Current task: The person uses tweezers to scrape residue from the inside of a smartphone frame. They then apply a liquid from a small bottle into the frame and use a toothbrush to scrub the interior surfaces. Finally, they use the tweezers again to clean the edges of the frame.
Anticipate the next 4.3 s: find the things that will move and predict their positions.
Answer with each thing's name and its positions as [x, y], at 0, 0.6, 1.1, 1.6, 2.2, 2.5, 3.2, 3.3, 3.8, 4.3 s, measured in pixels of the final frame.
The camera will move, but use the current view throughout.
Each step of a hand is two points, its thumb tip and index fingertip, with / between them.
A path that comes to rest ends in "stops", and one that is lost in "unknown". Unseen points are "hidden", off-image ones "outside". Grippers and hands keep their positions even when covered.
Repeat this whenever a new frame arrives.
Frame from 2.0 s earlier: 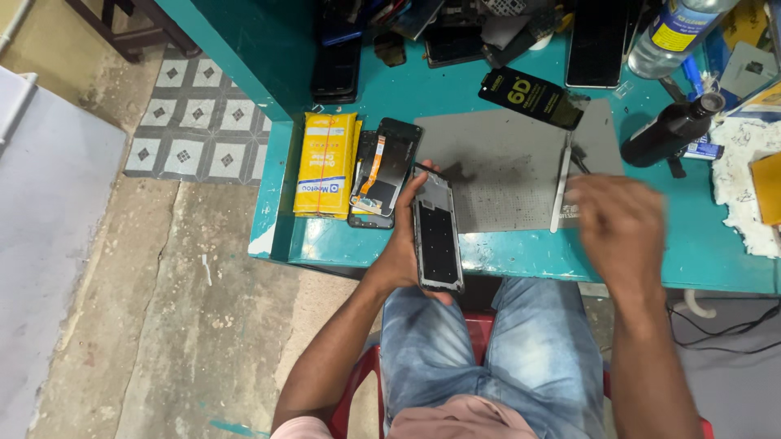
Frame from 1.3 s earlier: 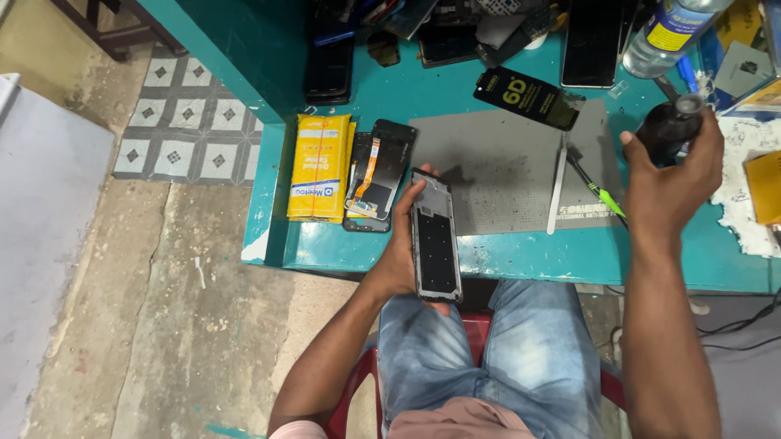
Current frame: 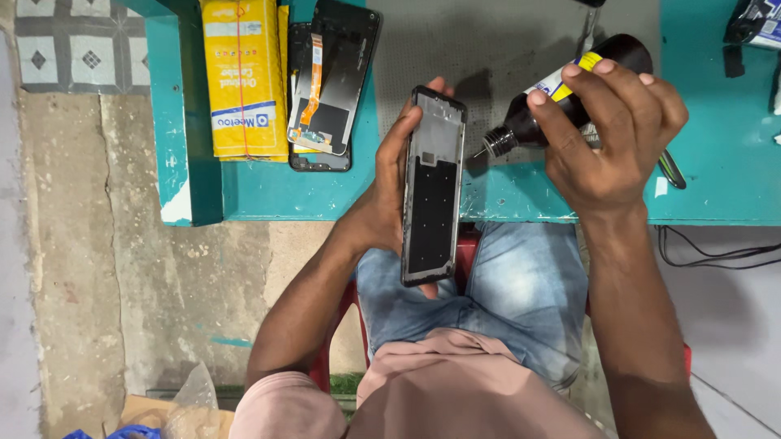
dark bottle with yellow and white label: [574, 93] [559, 94] [554, 95] [554, 95] [556, 95] [556, 95] [561, 93] [565, 92] stops
left hand: [433, 295]/[414, 111] [433, 298]/[416, 118] [434, 295]/[412, 116] [437, 293]/[414, 116] [442, 295]/[420, 111] [442, 294]/[420, 112] [435, 300]/[424, 123] [435, 303]/[429, 124] stops
right hand: [558, 97]/[530, 100] [537, 108]/[515, 111] [528, 114]/[513, 116] [524, 116]/[510, 115] [526, 116]/[512, 117] [527, 117]/[511, 118] [532, 112]/[516, 112] [533, 110]/[517, 111] [540, 106]/[520, 106] [536, 106]/[521, 107]

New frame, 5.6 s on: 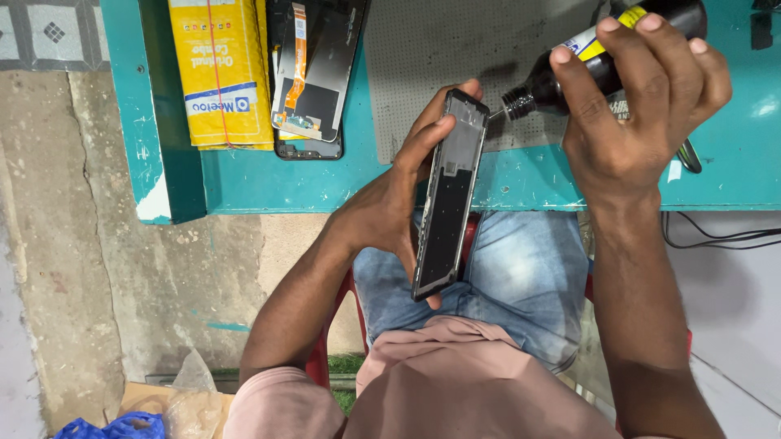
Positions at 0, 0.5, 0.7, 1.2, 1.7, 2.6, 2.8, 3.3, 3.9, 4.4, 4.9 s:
black and silver smartphone frame: [450, 195] [451, 196] [451, 196] [452, 197] [452, 192] [454, 138] [459, 133] [456, 160] [459, 147] stops
dark bottle with yellow and white label: [608, 51] [608, 54] [611, 53] [622, 49] [729, 32] [765, 22] [774, 24] [657, 63] [611, 53] stops
left hand: [426, 302]/[444, 124] [425, 304]/[443, 121] [426, 306]/[444, 123] [430, 308]/[448, 124] [431, 300]/[442, 119] [464, 254]/[425, 47] [488, 241]/[422, 33] [477, 271]/[423, 88] [475, 275]/[432, 81] stops
right hand: [580, 68]/[551, 64] [571, 69]/[550, 65] [580, 70]/[554, 64] [609, 66]/[580, 41] [654, 52]/outside [670, 49]/outside [679, 44]/outside [623, 70]/[653, 53] [602, 77]/[577, 75] [596, 79]/[574, 80] [597, 82]/[574, 84]

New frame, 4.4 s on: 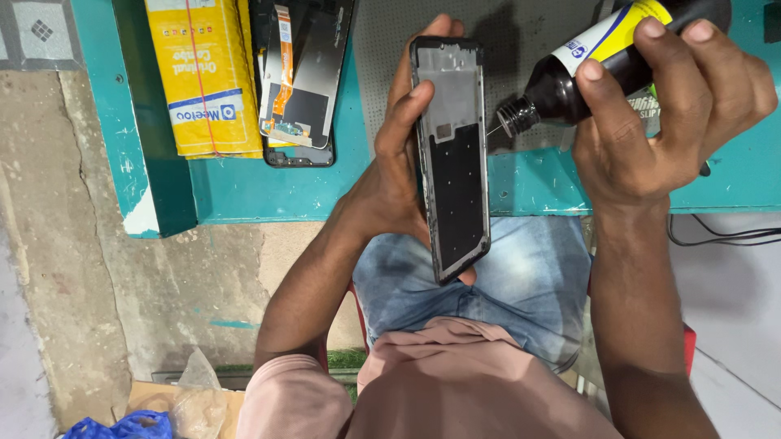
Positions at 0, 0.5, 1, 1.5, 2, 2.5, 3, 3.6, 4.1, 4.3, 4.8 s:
black and silver smartphone frame: [453, 157] [452, 156] [451, 152] [446, 147] [444, 144] [445, 146] [458, 131] [481, 93] [474, 95] [473, 92] [476, 85]
dark bottle with yellow and white label: [617, 57] [618, 56] [619, 55] [615, 60] [609, 63] [674, 47] outside outside stops
metal tweezers: [604, 60] [604, 60] [604, 60] [604, 60] [604, 60] [604, 60] [604, 60] [594, 60] [597, 135] [589, 139] [537, 178]
left hand: [471, 285]/[421, 97] [474, 283]/[419, 101] [471, 280]/[415, 95] [476, 271]/[410, 84] [478, 268]/[408, 84] [479, 270]/[411, 87] [480, 248]/[428, 48] [476, 215]/outside [469, 220]/[479, 5] [468, 218]/[473, 2] [480, 212]/outside
right hand: [604, 74]/[579, 78] [606, 77]/[580, 82] [610, 79]/[581, 84] [599, 82]/[576, 87] [593, 85]/[566, 90] [662, 72]/[744, 18] [751, 26]/outside [620, 78]/[601, 54] [575, 133]/[590, 107] [583, 127]/[586, 103] [526, 175]/[543, 144]

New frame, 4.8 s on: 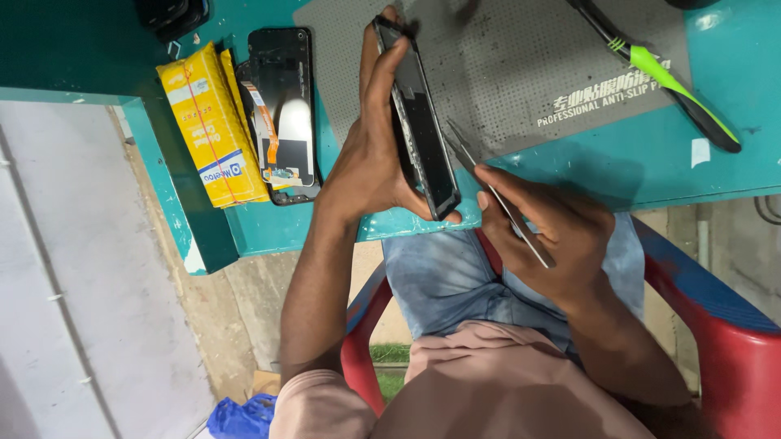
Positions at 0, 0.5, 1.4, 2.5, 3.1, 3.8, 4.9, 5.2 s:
metal tweezers: [500, 198] [497, 202] [501, 201] [488, 168] [484, 170] [462, 98] [556, 84] [568, 76]
right hand: [482, 198]/[488, 167] [484, 199]/[484, 168] [486, 199]/[487, 171] [474, 160]/[470, 126] [470, 155]/[460, 121] [449, 94]/[441, 60] [537, 93]/[521, 66] [515, 81]/[511, 54]

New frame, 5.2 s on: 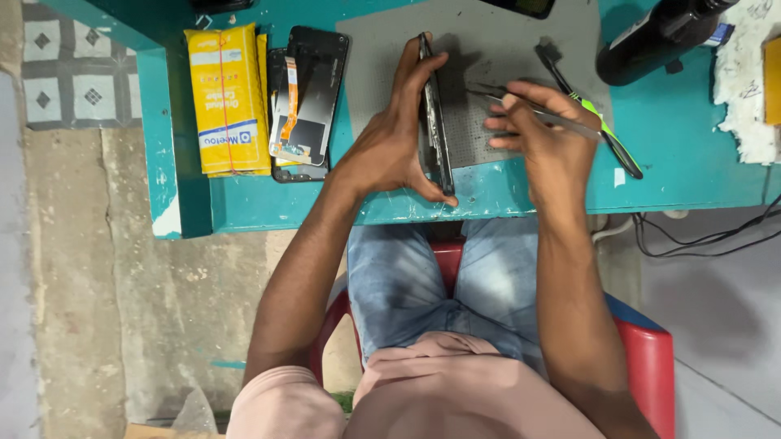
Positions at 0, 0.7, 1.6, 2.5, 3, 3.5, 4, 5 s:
metal tweezers: [537, 112] [567, 132] [542, 153] [557, 48] [490, 25] [474, 27] [468, 30] [463, 34]
left hand: [448, 210]/[436, 56] [448, 208]/[435, 55] [449, 212]/[438, 60] [447, 211]/[430, 50] [450, 209]/[405, 42] stops
right hand: [512, 100]/[509, 85] [532, 115]/[531, 96] [510, 138]/[510, 116] [492, 50]/[507, 36] [457, 48]/[478, 26] [445, 43]/[463, 25] stops

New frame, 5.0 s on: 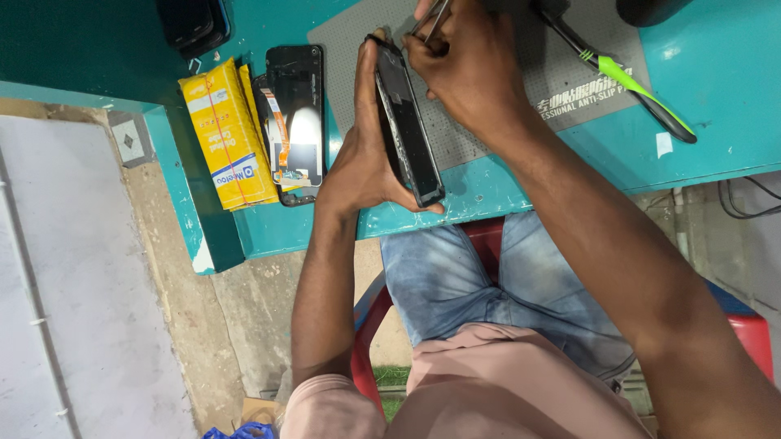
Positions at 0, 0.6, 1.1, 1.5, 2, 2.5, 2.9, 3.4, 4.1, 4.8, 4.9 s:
metal tweezers: [431, 21] [437, 15] [441, 16] [454, 26] [462, 40] [468, 51] [511, 72] [531, 81] [542, 124] [584, 116] [588, 122]
left hand: [439, 216]/[361, 49] [446, 212]/[368, 42] [443, 205]/[359, 32] [442, 201]/[362, 30] [441, 202]/[362, 31] [439, 204]/[360, 31] [440, 208]/[361, 38] [441, 212]/[362, 44] [444, 215]/[363, 48] [444, 214]/[368, 50] [446, 214]/[370, 51]
right hand: [407, 39]/[424, 15] [414, 36]/[424, 9] [415, 50]/[430, 22] [425, 67]/[436, 41] [431, 87]/[440, 61] [432, 102]/[443, 72] [461, 119]/[485, 81] [463, 123]/[496, 90] [475, 166]/[489, 144] [509, 143]/[521, 128] [510, 148]/[522, 132]

